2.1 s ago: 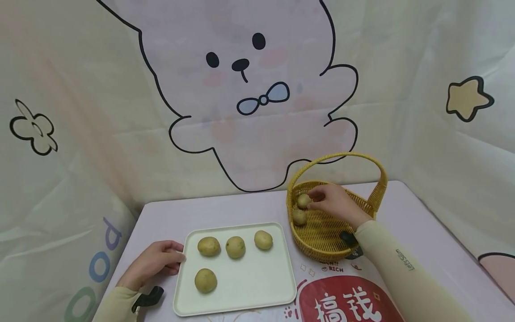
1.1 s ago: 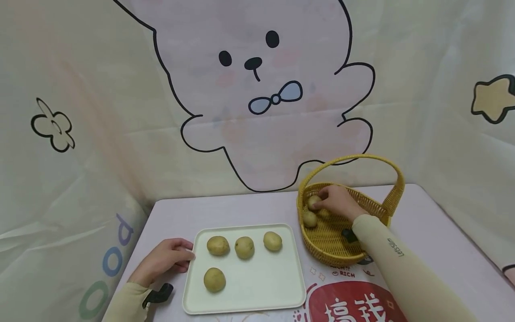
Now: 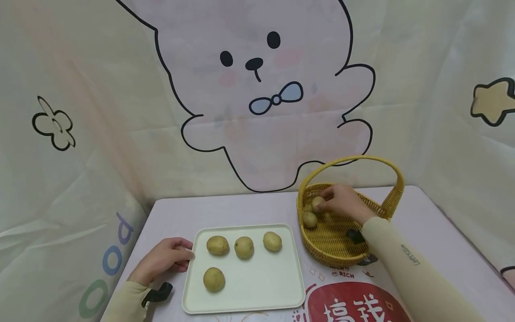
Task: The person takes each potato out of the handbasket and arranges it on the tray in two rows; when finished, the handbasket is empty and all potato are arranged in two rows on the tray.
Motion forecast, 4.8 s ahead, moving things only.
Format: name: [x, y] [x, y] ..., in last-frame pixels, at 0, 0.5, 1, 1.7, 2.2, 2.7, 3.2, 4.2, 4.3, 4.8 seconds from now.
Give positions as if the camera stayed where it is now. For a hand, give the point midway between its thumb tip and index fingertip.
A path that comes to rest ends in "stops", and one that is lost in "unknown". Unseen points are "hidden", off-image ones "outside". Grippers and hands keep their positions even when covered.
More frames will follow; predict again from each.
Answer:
yellow-brown potato: [319, 205] [321, 213] [300, 234] [253, 267] [249, 277] [248, 279] stops
right hand: [321, 203] [326, 213] [304, 236] [254, 269] [250, 280] [249, 281] [248, 283] [248, 282] [250, 280] [291, 251]

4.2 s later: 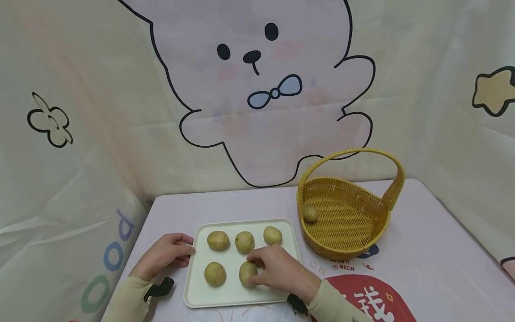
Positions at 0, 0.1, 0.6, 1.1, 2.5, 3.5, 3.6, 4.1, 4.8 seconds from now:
yellow-brown potato: [310, 215] [310, 215] [310, 215] [310, 215] [311, 213] [320, 224] [315, 227] [289, 245] [274, 264]
right hand: [249, 277] [251, 275] [292, 246] [322, 208] [314, 213] [323, 225] [319, 229] [292, 248] [277, 266]

